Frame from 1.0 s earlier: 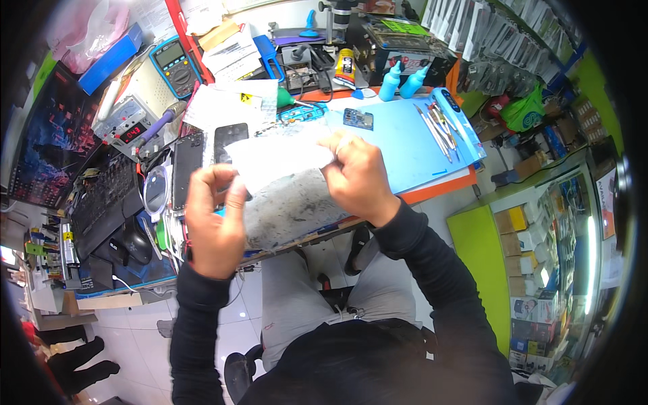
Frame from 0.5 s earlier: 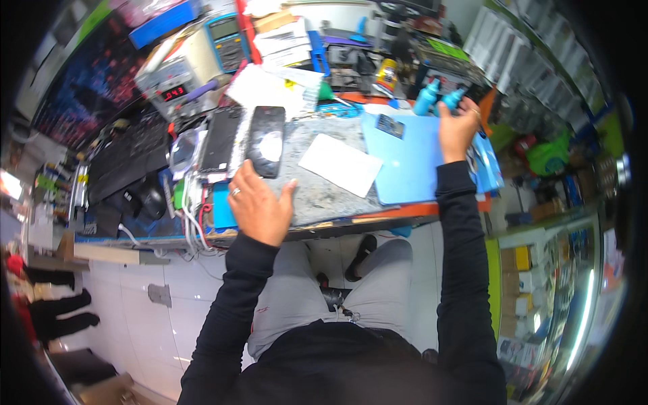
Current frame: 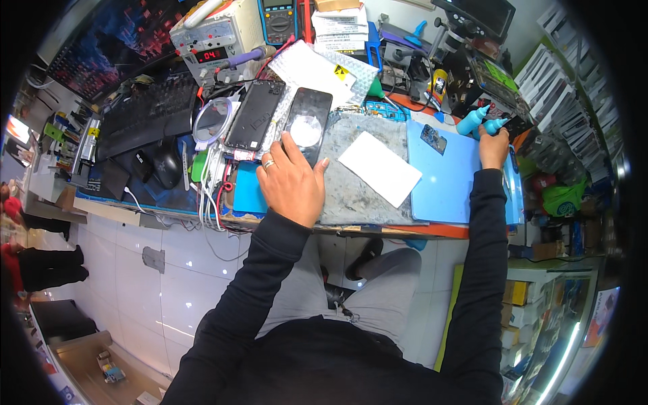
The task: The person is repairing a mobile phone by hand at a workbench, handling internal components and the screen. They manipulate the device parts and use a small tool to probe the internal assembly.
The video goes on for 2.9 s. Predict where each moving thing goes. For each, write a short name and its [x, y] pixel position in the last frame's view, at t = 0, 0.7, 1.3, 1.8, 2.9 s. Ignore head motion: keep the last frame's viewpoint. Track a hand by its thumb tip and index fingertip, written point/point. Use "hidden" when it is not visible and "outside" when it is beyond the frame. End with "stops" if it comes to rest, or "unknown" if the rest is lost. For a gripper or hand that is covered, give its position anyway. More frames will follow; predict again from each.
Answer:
light blue squeeze bottle: [493, 127] [356, 145] [341, 131] [362, 119] [486, 128]
left hand: [324, 162]/[284, 133] [326, 175]/[279, 148] [326, 176]/[280, 148] [320, 175]/[275, 147] [325, 175]/[283, 158]
right hand: [482, 126]/[496, 129] [391, 145]/[380, 132] [379, 132]/[372, 128] [373, 129]/[376, 112] [405, 168]/[410, 154]

